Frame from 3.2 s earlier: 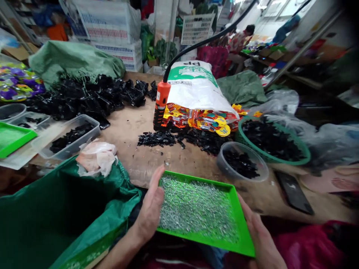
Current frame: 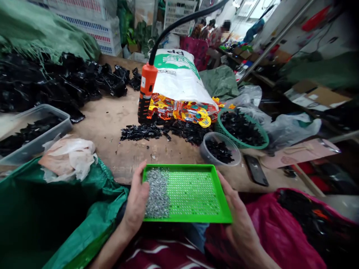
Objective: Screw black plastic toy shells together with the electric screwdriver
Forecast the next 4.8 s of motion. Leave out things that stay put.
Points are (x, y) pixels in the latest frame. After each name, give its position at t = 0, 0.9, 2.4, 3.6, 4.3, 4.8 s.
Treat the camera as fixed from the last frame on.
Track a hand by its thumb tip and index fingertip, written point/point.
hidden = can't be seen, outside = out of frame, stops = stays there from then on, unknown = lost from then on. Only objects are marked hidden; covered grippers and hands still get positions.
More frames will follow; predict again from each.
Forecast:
green perforated tray of screws: (183, 193) (174, 194) (170, 193) (157, 179) (149, 181) (148, 181)
left hand: (149, 184)/(148, 165) (153, 188)/(150, 164) (146, 172)/(147, 166) (144, 188)/(143, 183) (133, 235)/(136, 213) (132, 225)/(138, 216)
right hand: (237, 188)/(222, 175) (222, 194)/(211, 177) (216, 186)/(199, 178) (178, 152)/(171, 145) (154, 147)/(146, 142) (142, 149)/(132, 147)

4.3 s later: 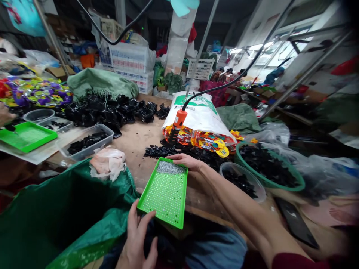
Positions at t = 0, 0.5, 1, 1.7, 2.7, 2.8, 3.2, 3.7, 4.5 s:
green perforated tray of screws: (166, 191) (165, 192) (172, 189) (174, 186) (186, 188) (186, 186) (183, 179) stops
left hand: (148, 235)/(153, 214) (146, 229)/(152, 224) (166, 224)/(169, 230) (161, 182)/(159, 174) (161, 183)/(155, 173) (160, 183)/(155, 173) (158, 185)/(156, 174) (156, 185)/(155, 174) (155, 187)/(157, 176)
right hand: (174, 164)/(167, 159) (163, 163)/(155, 161) (160, 163)/(153, 160) (196, 224)/(196, 224) (206, 202)/(209, 206) (207, 200)/(210, 204) (208, 189)/(208, 193) unknown

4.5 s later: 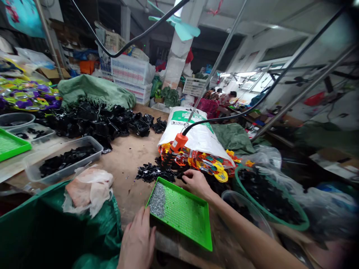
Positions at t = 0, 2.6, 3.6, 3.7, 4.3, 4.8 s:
small black plastic piece: (185, 179) (177, 223) (162, 213) (161, 212) (162, 197) (166, 206)
left hand: (148, 226)/(151, 208) (177, 250)/(176, 267) (165, 252)/(168, 260) stops
right hand: (184, 177)/(183, 176) (191, 236)/(176, 226) (169, 214)/(165, 214) (167, 213)/(163, 213) (169, 195)/(162, 197) (173, 207)/(165, 206)

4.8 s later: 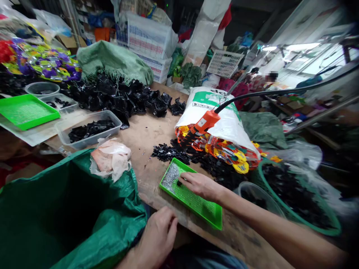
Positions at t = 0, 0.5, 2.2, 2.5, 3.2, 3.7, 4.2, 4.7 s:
small black plastic piece: (179, 183) (174, 172) hidden hidden (180, 193) (178, 192) (176, 190) (171, 188)
right hand: (186, 185)/(178, 184) (181, 171)/(174, 172) unknown

